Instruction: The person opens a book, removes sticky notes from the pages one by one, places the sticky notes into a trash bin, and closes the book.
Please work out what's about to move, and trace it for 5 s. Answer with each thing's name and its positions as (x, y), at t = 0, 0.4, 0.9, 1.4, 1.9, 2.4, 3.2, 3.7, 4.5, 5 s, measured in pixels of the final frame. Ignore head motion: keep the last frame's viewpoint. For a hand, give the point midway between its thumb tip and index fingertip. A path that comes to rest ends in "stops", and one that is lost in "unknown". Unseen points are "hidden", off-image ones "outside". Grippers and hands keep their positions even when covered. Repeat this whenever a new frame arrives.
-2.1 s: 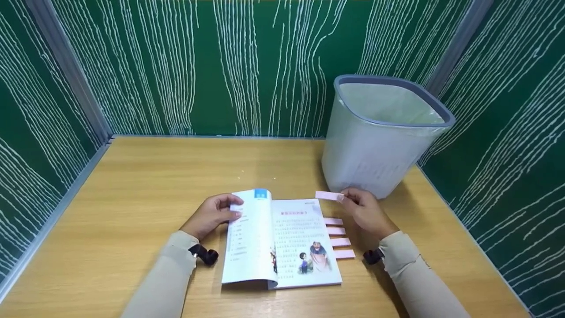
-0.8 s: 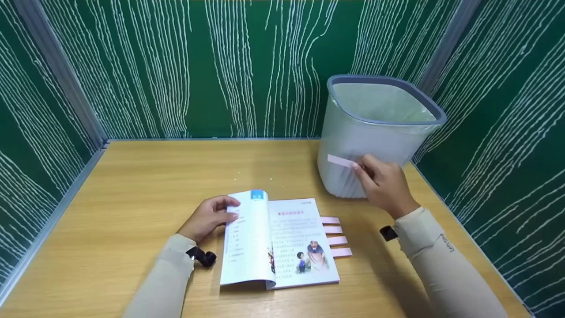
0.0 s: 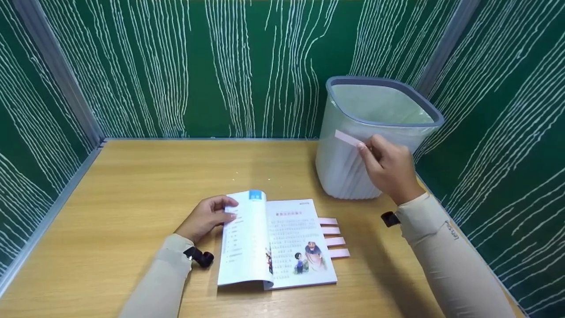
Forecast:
pink sticky note strip: (349, 139) (355, 127) (361, 115) (366, 100) (383, 87) (390, 87) (379, 100) hidden hidden hidden
right hand: (372, 148) (381, 137) (387, 127) (391, 110) (405, 91) (412, 86) (402, 94) (403, 95) (395, 105) (382, 126)

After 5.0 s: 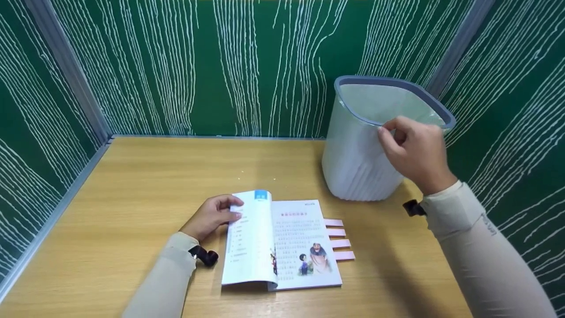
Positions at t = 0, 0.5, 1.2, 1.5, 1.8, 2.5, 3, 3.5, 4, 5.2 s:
right hand: (391, 129) (373, 158) (343, 206) (325, 225) (310, 245) (332, 230) (334, 229) (334, 226) (329, 222) (298, 280)

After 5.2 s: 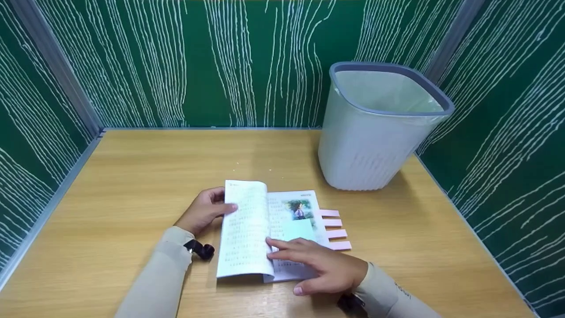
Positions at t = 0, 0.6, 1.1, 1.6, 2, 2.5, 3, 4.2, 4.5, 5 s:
right hand: (295, 271) (301, 259) (311, 243) (313, 239) (318, 233) (320, 230) (321, 229) (323, 225) stops

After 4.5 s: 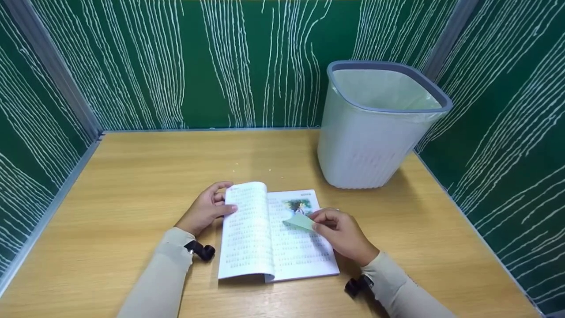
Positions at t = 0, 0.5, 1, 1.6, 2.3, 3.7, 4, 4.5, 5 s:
green square sticky note: (299, 222) (301, 220) (303, 219) (303, 218) (306, 215) (308, 209) (309, 210) (308, 209) (309, 206)
right hand: (324, 223) (325, 223) (326, 222) (328, 220) (330, 218) (334, 210) (336, 210) (335, 208) (337, 205)

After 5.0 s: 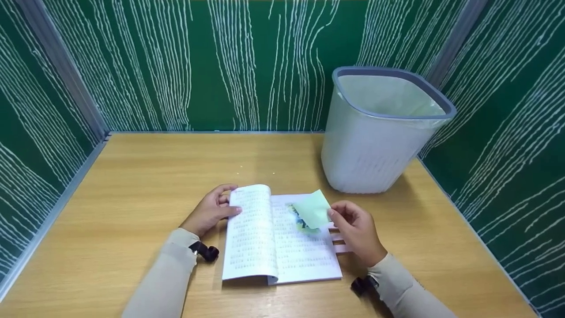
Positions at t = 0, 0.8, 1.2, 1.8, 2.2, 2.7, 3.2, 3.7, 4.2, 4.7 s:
green square sticky note: (313, 209) (322, 197) (328, 186) (345, 165) (347, 158) (354, 138) (362, 120) (372, 102) (370, 95) (377, 92)
right hand: (340, 209) (349, 199) (356, 191) (370, 179) (374, 171) (381, 153) (388, 134) (398, 117) (397, 109) (403, 104)

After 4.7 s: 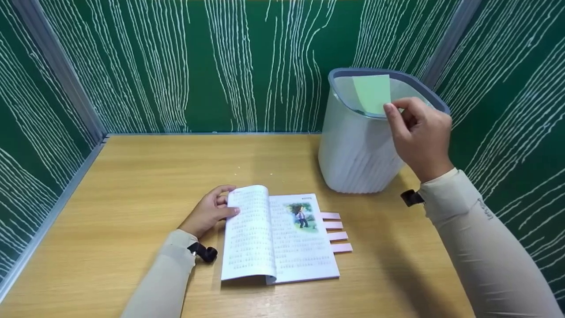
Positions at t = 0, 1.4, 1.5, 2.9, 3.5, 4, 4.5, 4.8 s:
green square sticky note: (373, 93) (383, 94) (385, 94) hidden hidden hidden hidden hidden
right hand: (398, 104) (410, 98) (410, 98) (392, 122) (371, 155) (358, 177) (350, 192) (346, 196)

